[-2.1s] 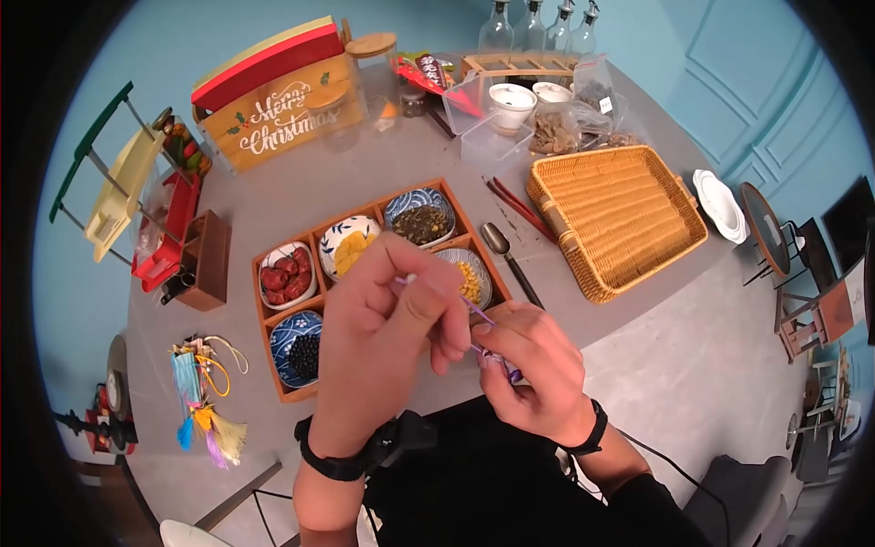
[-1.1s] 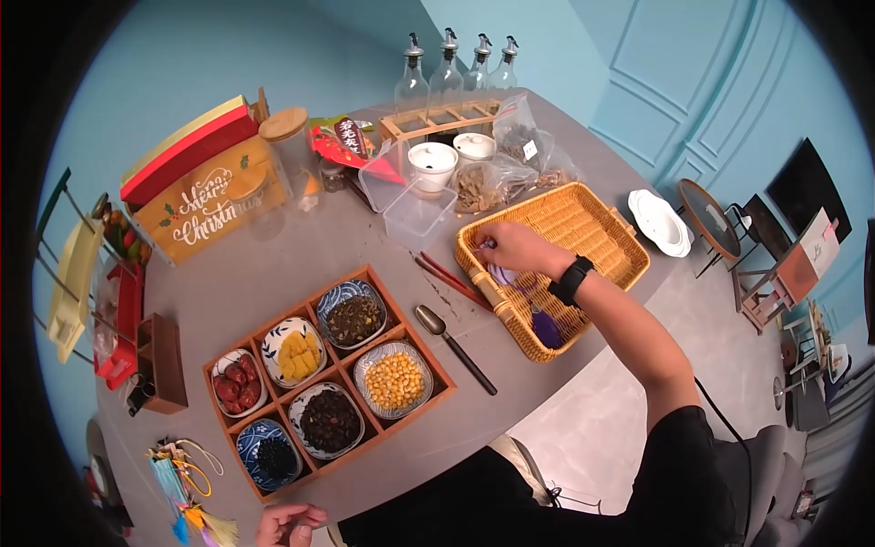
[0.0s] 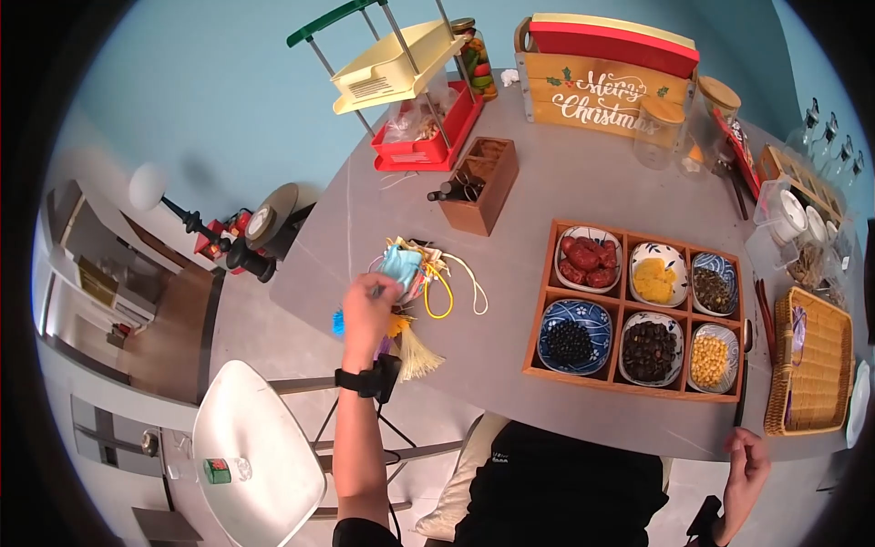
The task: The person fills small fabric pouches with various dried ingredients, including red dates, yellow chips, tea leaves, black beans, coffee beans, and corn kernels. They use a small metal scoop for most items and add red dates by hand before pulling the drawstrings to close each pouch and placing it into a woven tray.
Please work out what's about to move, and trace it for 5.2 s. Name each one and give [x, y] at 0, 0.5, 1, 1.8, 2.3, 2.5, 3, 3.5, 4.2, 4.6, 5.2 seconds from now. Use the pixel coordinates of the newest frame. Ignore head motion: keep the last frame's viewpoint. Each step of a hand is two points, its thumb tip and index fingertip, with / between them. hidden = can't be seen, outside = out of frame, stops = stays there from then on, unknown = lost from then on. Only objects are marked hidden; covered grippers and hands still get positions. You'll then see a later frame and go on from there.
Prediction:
light blue pouch with tassel: [399, 267] [417, 361] [508, 451] [528, 472] [557, 487] [568, 483] [570, 467] [559, 447] [592, 486] [633, 438] [624, 420]
metal scoop with black handle: [745, 369] [745, 369] [745, 369] [745, 369] [745, 369] [745, 369] [745, 369] [743, 366] [758, 379] [720, 353] [697, 352]
left hand: [398, 291]/[390, 286] [393, 395]/[385, 394] [473, 457]/[476, 451] [533, 491]/[539, 445] [545, 506]/[579, 463] [555, 501]/[581, 462] [556, 488]/[577, 452] [564, 491]/[581, 422] [577, 500]/[618, 449] [604, 450]/[633, 404] [601, 442]/[630, 388]
right hand: [739, 440]/[737, 432] [633, 470]/[630, 455] [540, 476]/[542, 458] [552, 509]/[542, 480] [587, 520]/[570, 499] [601, 524]/[580, 495] [690, 468]/[704, 446] [738, 410]/[749, 408] [802, 412]/[796, 392] [738, 378]/[742, 356] [741, 350]/[727, 351]

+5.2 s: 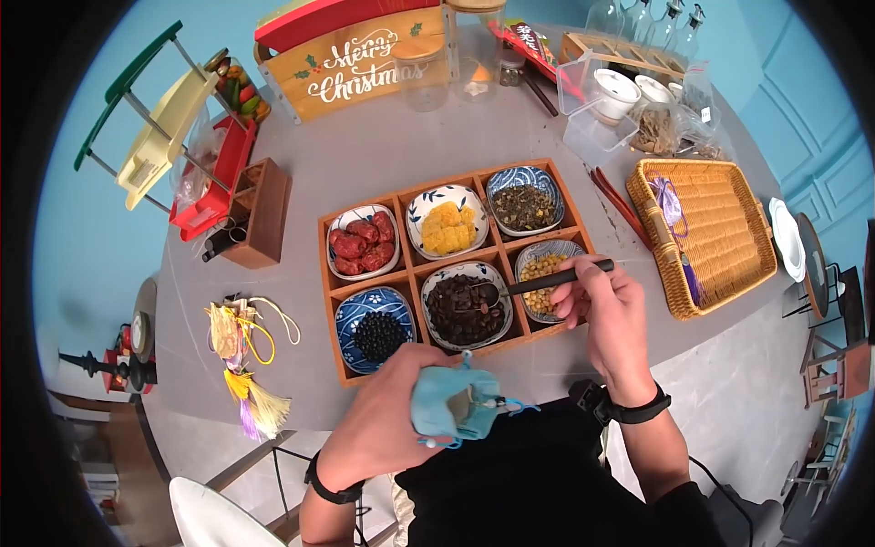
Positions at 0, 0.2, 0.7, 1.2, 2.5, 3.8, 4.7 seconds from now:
light blue pouch with tassel: [454, 403] [425, 383] [433, 374] [434, 420] [425, 381] [480, 388] [437, 384]
metal scoop with black handle: [526, 286] [529, 284] [517, 351] [544, 276] [533, 275] [516, 261] [546, 282]
left hand: [448, 431]/[443, 367] [431, 417]/[410, 356] [446, 405]/[413, 349] [447, 450]/[430, 383] [448, 411]/[426, 363] [478, 415]/[458, 361] [467, 406]/[425, 363]
right hand: [581, 262]/[564, 269] [597, 260]/[575, 264] [589, 327]/[570, 320] [609, 283]/[592, 265] [600, 244]/[578, 250] [563, 269]/[542, 259] [629, 246]/[603, 254]

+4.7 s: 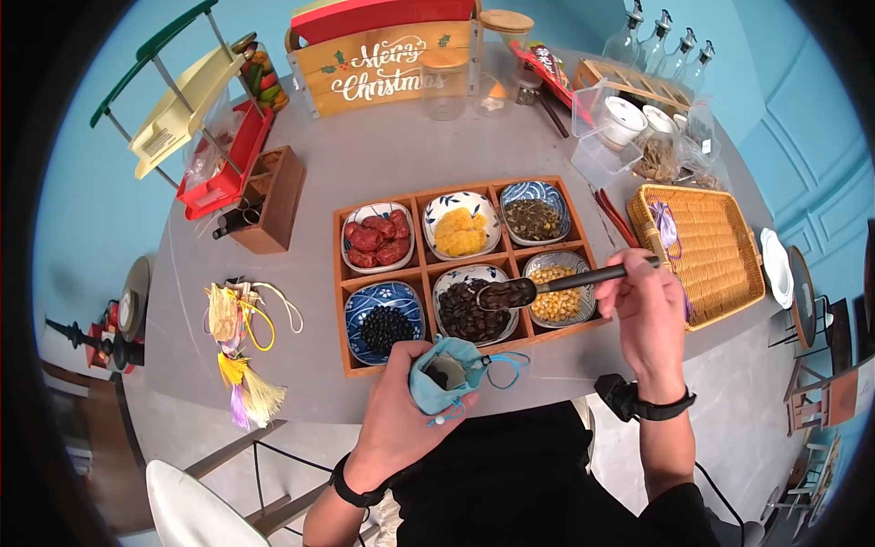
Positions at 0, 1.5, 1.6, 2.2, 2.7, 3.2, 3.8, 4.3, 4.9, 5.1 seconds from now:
light blue pouch with tassel: [446, 376] [492, 392] [478, 394] [467, 382] [449, 427] [464, 422] [524, 383] [501, 378] [511, 413] [509, 372]
metal scoop with black handle: [556, 284] [530, 301] [531, 297] [567, 328] [643, 282] [625, 293] stops
left hand: [474, 399]/[436, 355] [485, 421]/[477, 366] [484, 418]/[469, 364] [501, 412]/[468, 356] [486, 430]/[449, 387] [493, 454]/[483, 386] [518, 411]/[522, 365] [433, 374]/[459, 363] [522, 389]/[527, 387] [494, 348]/[509, 357]
right hand: [633, 256]/[608, 263] [578, 273]/[560, 282] [588, 267]/[567, 277] [649, 286]/[623, 295] [699, 310]/[682, 295] [651, 340]/[652, 323] [558, 395]/[554, 382] [565, 370]/[549, 347] [535, 361]/[524, 332] [539, 386]/[550, 331]

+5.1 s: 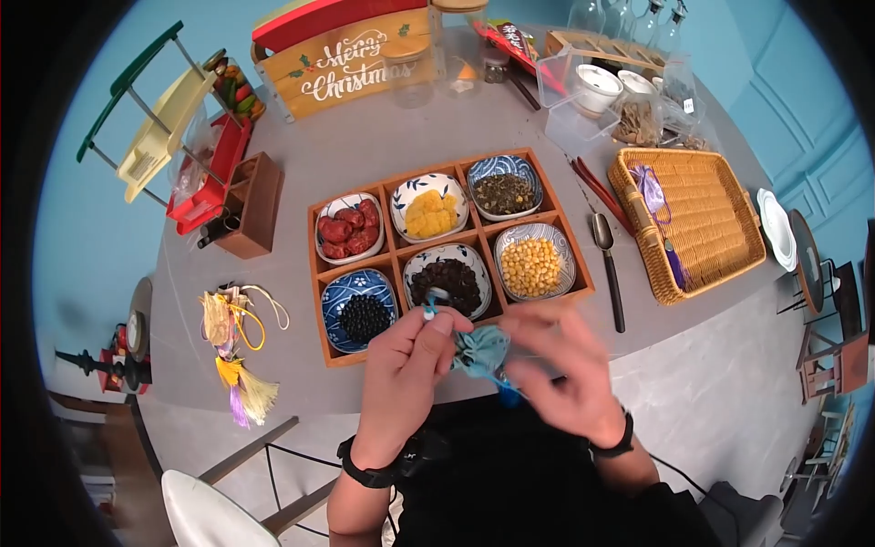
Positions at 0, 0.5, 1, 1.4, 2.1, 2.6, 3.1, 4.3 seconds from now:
light blue pouch with tassel: [480, 351] [468, 391] [554, 379] [728, 332] [676, 201] [672, 188] stops
gold pouch with tassel: [216, 317] [216, 317] [216, 317] [216, 317] [216, 317] [216, 317] [215, 313] [169, 311]
left hand: [456, 327]/[476, 335] [443, 331]/[470, 340] [530, 335]/[544, 341] [454, 379]/[467, 358] [283, 404]/[294, 383] [254, 403]/[243, 383] [223, 333]/[211, 323] [157, 327]/[156, 321]
right hand: [508, 364]/[509, 304] [472, 402]/[447, 356] [543, 387]/[547, 366] [724, 313]/[726, 303] [661, 174]/[663, 170] [674, 226]/[680, 202] [586, 331]/[587, 320] outside

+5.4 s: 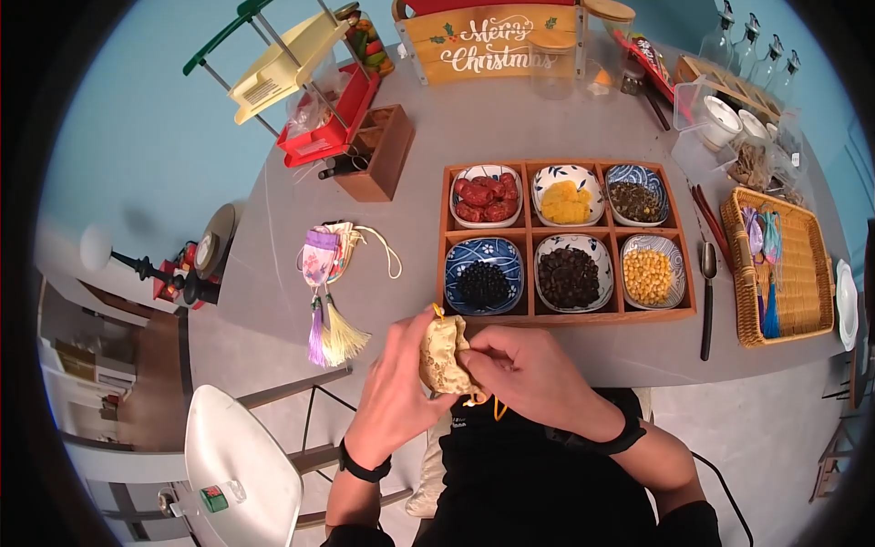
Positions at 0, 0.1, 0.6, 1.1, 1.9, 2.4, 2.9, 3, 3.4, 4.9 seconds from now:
gold pouch with tassel: [444, 356] [451, 362] [482, 388] [516, 401] [593, 380] [645, 365] [663, 349] [665, 348] [656, 340] [656, 361]
metal scoop with black handle: [708, 293] [708, 293] [708, 293] [708, 293] [707, 291] [744, 318] [702, 261] [696, 270] [684, 280] [707, 277]
left hand: [459, 383]/[435, 314] [455, 388]/[442, 322] [487, 410]/[493, 344] [514, 441]/[527, 379] [581, 411]/[592, 348] [626, 382]/[644, 330] [643, 372]/[648, 320] [645, 369]/[649, 319] [644, 370]/[642, 308] [637, 383]/[654, 328]
right hand: [470, 361]/[474, 361] [476, 369]/[480, 362] [504, 436]/[493, 400] [548, 430]/[533, 416] [711, 328]/[721, 327] [776, 330]/[773, 318] [728, 269]/[723, 259] [725, 272]/[720, 267] [725, 267]/[714, 273] [730, 287]/[726, 271]

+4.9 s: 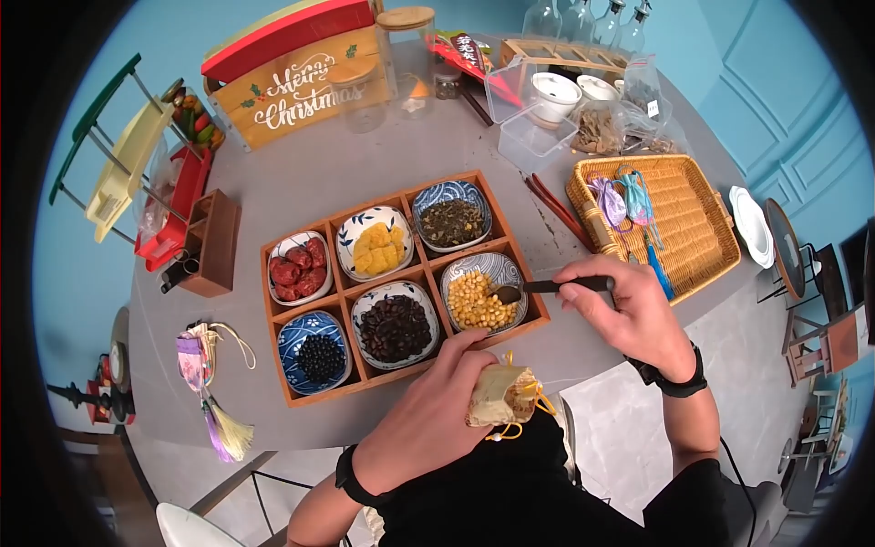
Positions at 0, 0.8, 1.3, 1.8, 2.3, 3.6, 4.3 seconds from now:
gold pouch with tassel: [503, 395] [491, 384] [464, 360] [495, 402] [510, 377] [473, 386] [499, 384]
metal scoop with black handle: [544, 286] [531, 287] [569, 291] [556, 254] [529, 275] [557, 345] [544, 296]
left hand: [493, 418]/[492, 361] [495, 410]/[474, 352] [490, 386]/[455, 341] [500, 429]/[482, 372] [506, 404]/[486, 352] [488, 408]/[456, 363] [492, 412]/[477, 360]
right hand: [571, 293]/[563, 275] [575, 260]/[558, 274] [645, 247]/[621, 258] [618, 243]/[599, 240] [573, 259]/[557, 261] [647, 334]/[624, 330] [577, 290]/[569, 289]

